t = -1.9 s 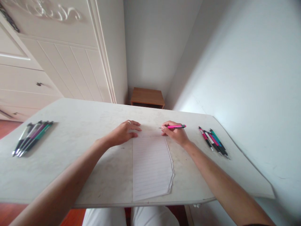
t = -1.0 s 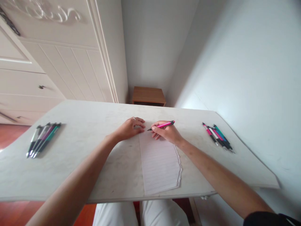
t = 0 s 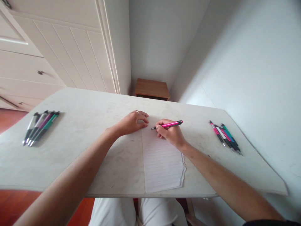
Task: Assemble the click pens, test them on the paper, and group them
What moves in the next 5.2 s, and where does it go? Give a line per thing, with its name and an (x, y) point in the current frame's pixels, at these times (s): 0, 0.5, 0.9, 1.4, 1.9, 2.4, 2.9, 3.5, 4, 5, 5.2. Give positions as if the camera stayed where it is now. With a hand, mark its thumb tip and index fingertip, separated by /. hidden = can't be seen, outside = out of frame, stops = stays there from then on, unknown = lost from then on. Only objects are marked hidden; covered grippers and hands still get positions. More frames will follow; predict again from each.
pink click pen: (168, 125) (168, 125) (177, 120) (181, 119) (160, 129) (165, 128) (190, 114) (189, 115) (180, 114) (204, 132) (211, 135)
right hand: (155, 127)/(155, 129) (155, 127)/(155, 129) (164, 118)/(163, 121) (168, 116)/(167, 117) (150, 129)/(147, 131) (154, 125)/(151, 128) (188, 101)/(183, 105) (202, 100)/(185, 108) (183, 103)/(171, 108) (198, 124)/(196, 124) (208, 128)/(205, 127)

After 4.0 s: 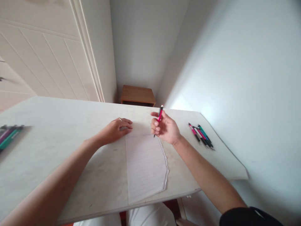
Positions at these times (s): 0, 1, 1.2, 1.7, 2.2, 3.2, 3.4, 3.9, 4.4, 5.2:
pink click pen: (159, 120) (184, 134) (190, 137) (192, 135) (195, 137) (201, 137) (202, 140) (201, 141) stops
right hand: (162, 109)/(152, 115) (179, 128)/(178, 128) (187, 130)/(185, 130) (191, 133)/(190, 131) (194, 133)/(195, 129) (200, 139)/(198, 131) (200, 142)/(198, 131) (202, 136)/(200, 131) (202, 137)/(202, 132) (205, 147)/(203, 147)

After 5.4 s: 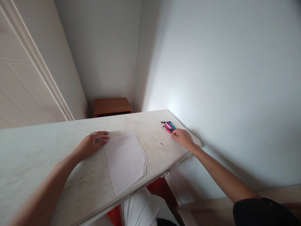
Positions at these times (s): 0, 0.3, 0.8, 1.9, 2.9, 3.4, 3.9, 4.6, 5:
green click pen barrel: hidden hidden outside hidden outside (102, 131) (104, 133) (110, 139) (111, 139)
left hand: (110, 140)/(109, 140) (109, 140)/(109, 140) (107, 141)/(110, 141) outside outside (105, 130)/(93, 120) (107, 135)/(102, 133) (117, 140)/(117, 136) (117, 139)/(118, 137)
right hand: (173, 134)/(173, 137) (170, 131)/(171, 134) (154, 131)/(155, 133) (134, 135)/(134, 136) (135, 134)/(133, 136) (134, 134)/(133, 136) (124, 130)/(126, 135) (123, 131)/(126, 138) (121, 131)/(124, 139)

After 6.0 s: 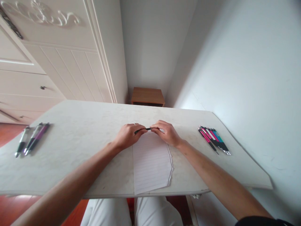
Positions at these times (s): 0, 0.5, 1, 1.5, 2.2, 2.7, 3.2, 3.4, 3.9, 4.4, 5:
green click pen barrel: (141, 130) (142, 126) (146, 121) (145, 121) (145, 120) (144, 121) (137, 120) stops
left hand: (146, 130)/(147, 131) (140, 129)/(139, 118) (140, 120)/(140, 118) (137, 115)/(134, 128) (137, 115)/(136, 126) (137, 116)/(138, 117) (132, 112)/(132, 118) stops
right hand: (152, 130)/(149, 129) (156, 124)/(154, 124) (159, 122)/(157, 123) (158, 123)/(157, 124) (158, 123)/(157, 124) (158, 124)/(157, 125) (161, 126)/(159, 125) (167, 126)/(164, 127) (166, 127)/(162, 127) (166, 124)/(163, 124) (165, 125)/(162, 124)

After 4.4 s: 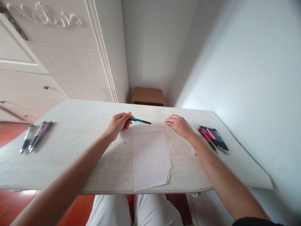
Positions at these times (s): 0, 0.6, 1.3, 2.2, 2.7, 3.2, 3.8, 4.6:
green click pen barrel: (138, 120) (138, 120) (146, 123) stops
left hand: (134, 112)/(134, 118) (133, 113)/(134, 118) (141, 119)/(142, 121) (134, 114)/(136, 127) (138, 118)/(137, 127) (141, 124)/(141, 122) (141, 125)/(140, 123) (139, 122)/(140, 121)
right hand: (166, 123)/(163, 124) (165, 124)/(161, 123) (156, 124)/(156, 128) stops

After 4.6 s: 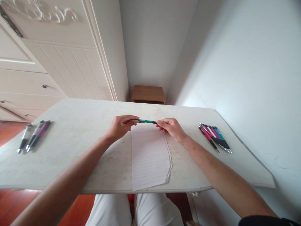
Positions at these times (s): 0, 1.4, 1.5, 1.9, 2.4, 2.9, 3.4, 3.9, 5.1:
green click pen barrel: (144, 121) (144, 123) (144, 123) (143, 122) (144, 122) (142, 120) (139, 118) (136, 120) (136, 124)
black pen grip with refill: hidden hidden hidden hidden hidden (155, 121) (158, 119) (162, 115) (163, 114)
left hand: (137, 120)/(138, 120) (139, 121)/(136, 126) (138, 120)/(133, 128) (140, 124)/(138, 120) (138, 120)/(137, 121) (137, 120)/(137, 123) (134, 118)/(136, 119) (132, 118)/(135, 117) (132, 124)/(132, 122)
right hand: (156, 121)/(156, 128) (156, 121)/(156, 129) (156, 122)/(156, 129) (155, 122)/(156, 128) (156, 121)/(156, 128) (158, 120)/(157, 126) (161, 121)/(162, 120) (165, 117)/(165, 116) (166, 117)/(166, 117)

